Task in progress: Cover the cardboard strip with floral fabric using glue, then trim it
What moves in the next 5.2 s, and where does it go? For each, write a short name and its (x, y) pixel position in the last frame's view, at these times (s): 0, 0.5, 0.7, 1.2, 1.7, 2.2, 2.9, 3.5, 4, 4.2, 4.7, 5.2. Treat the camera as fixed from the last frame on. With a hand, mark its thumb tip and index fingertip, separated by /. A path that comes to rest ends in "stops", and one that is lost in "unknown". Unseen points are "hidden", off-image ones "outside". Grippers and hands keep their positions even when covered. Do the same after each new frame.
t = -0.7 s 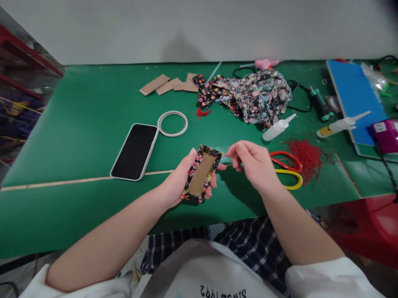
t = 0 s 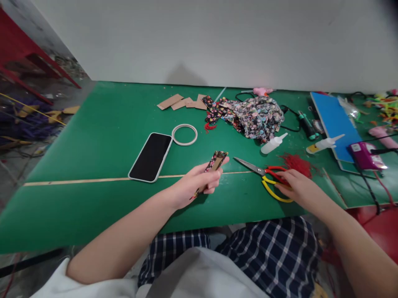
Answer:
cardboard strip covered in floral fabric: (210, 171) (217, 189) (215, 189) (213, 138) (192, 141) (194, 144) (197, 146) (196, 147) (220, 158) (224, 156) (227, 160) (226, 168)
scissors with red and yellow handles: (262, 172) (292, 154) (241, 159) (266, 139) (268, 176) (270, 177) (272, 177) (293, 164) (264, 166) (266, 164) (262, 165) (256, 167)
left hand: (219, 168)/(230, 163) (232, 187)/(230, 198) (227, 171)/(231, 190) (233, 154)/(229, 154) (218, 167)/(213, 168) (218, 172)/(216, 172) (220, 173)/(217, 175) (221, 173)/(216, 175) (232, 182)/(230, 184) (218, 162)/(223, 170) (216, 146)/(219, 135) (224, 160)/(226, 156)
right hand: (275, 184)/(272, 174) (260, 175)/(258, 173) (232, 176)/(232, 167) (243, 152)/(242, 151) (259, 192)/(277, 172) (271, 183)/(284, 172) (278, 182)/(295, 176) (272, 178)/(283, 176) (234, 177)/(241, 178) (237, 176)/(244, 179) (237, 178)/(240, 181) (241, 183)/(258, 166)

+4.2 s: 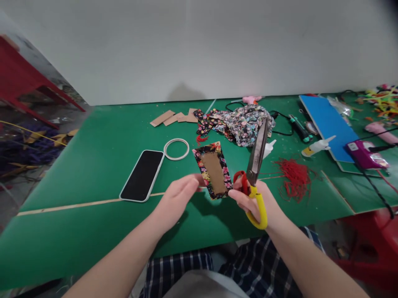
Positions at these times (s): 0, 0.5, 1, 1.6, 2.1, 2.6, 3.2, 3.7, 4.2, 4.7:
cardboard strip covered in floral fabric: (213, 171) (214, 175) (213, 185) (221, 213) (228, 232) (232, 235) (229, 234) (235, 219) (223, 201) (223, 203)
scissors with red and yellow handles: (252, 177) (250, 177) (246, 180) (251, 159) (247, 163) (247, 162) (247, 163) (250, 166) (257, 196) (255, 199)
left hand: (203, 179)/(212, 185) (199, 163)/(204, 151) (208, 177)/(213, 171) (220, 188)/(223, 170) (219, 194)/(225, 188) (217, 195)/(221, 190) (210, 196)/(221, 191) (222, 199)/(220, 175) (210, 188)/(207, 167) (210, 190)/(210, 169)
right hand: (226, 191)/(235, 193) (227, 193)/(232, 195) (232, 197)/(249, 177) (229, 185)/(233, 173) (227, 193)/(231, 181) (227, 193)/(231, 181) (227, 195)/(231, 182) (229, 190)/(233, 176) (261, 212)/(268, 180) (263, 215)/(266, 196)

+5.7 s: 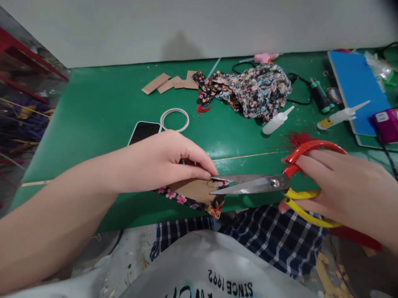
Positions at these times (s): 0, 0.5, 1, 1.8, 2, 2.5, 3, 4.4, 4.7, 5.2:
cardboard strip covered in floral fabric: (193, 190) (189, 193) (189, 194) (195, 192) (205, 193) (211, 149) (209, 148) (168, 159) (165, 161) (168, 161)
scissors with red and yellow handles: (275, 183) (277, 189) (277, 191) (279, 163) (275, 147) (275, 143) (267, 146) (245, 176) (247, 176) (250, 175)
left hand: (207, 173)/(215, 183) (208, 174)/(220, 169) (204, 174)/(219, 170) (203, 175)/(220, 166) (217, 175)/(228, 173) (199, 165)/(186, 144) (221, 170)/(216, 165) (187, 160)/(182, 157) (185, 164)/(177, 155) (188, 164)/(183, 158)
right hand: (294, 199)/(298, 171) (298, 192)/(308, 177) (306, 188)/(316, 187) (266, 194)/(269, 179) (242, 189)/(251, 179) (232, 163)/(246, 161) (227, 163)/(240, 162) (240, 191)/(258, 171) (250, 183)/(263, 167) (253, 184)/(265, 162)

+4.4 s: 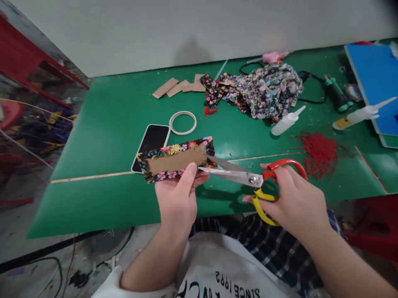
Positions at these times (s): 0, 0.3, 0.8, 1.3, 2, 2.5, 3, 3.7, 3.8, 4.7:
scissors with red and yellow handles: (253, 179) (255, 179) (258, 178) (260, 179) (261, 179) (262, 178) (284, 179) (264, 180) (264, 181) (265, 184)
left hand: (195, 162)/(190, 158) (193, 165)/(186, 156) (196, 165)/(191, 160) (197, 166)/(196, 164) (196, 165)/(193, 164) (196, 165)/(193, 164) (195, 164)/(194, 165) stops
right hand: (248, 193)/(267, 173) (258, 186)/(273, 169) (261, 187)/(274, 164) (274, 183)/(278, 163) (266, 186)/(275, 170) (274, 182)/(280, 155) (274, 183)/(278, 165) (269, 188)/(278, 167) (269, 188)/(280, 167) (280, 181)/(284, 159)

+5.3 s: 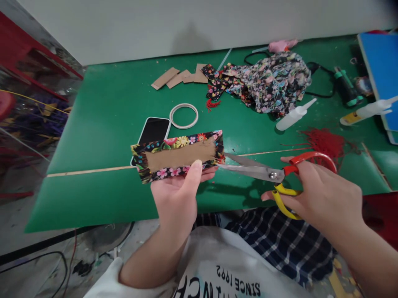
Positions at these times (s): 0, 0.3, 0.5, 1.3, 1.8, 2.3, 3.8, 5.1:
cardboard strip covered in floral fabric: (179, 157) (181, 156) (183, 154) (185, 154) (180, 157) (178, 156) (179, 157) (166, 181)
scissors with red and yellow handles: (273, 175) (269, 174) (268, 175) (266, 173) (271, 175) (268, 175) (274, 174) (274, 189)
left hand: (200, 159)/(200, 161) (201, 159)/(199, 159) (202, 159)/(201, 160) (204, 157)/(203, 158) (201, 159)/(199, 159) (200, 159)/(198, 158) (201, 160)/(198, 158) (193, 184)/(190, 179)
right hand: (268, 185)/(288, 171) (273, 183)/(285, 162) (274, 183)/(286, 160) (281, 176)/(284, 159) (269, 185)/(286, 167) (276, 179)/(290, 161) (272, 183)/(286, 155) (283, 198)/(298, 174)

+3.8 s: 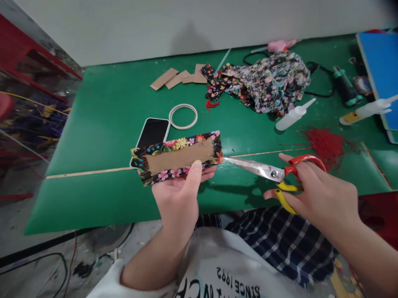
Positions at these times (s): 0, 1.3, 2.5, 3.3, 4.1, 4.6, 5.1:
cardboard strip covered in floral fabric: (178, 158) (166, 182) (193, 175) (226, 141) (238, 146) (232, 150) (185, 165)
scissors with red and yellow handles: (274, 174) (274, 190) hidden (255, 139) (259, 151) (254, 158) (266, 167)
left hand: (200, 161)/(197, 159) (193, 185)/(189, 180) (210, 183)/(210, 179) (210, 152)/(211, 152) (217, 165)/(216, 158) (212, 171)/(212, 164) (209, 173)/(203, 166)
right hand: (272, 183)/(286, 155) (283, 198)/(298, 174) unknown

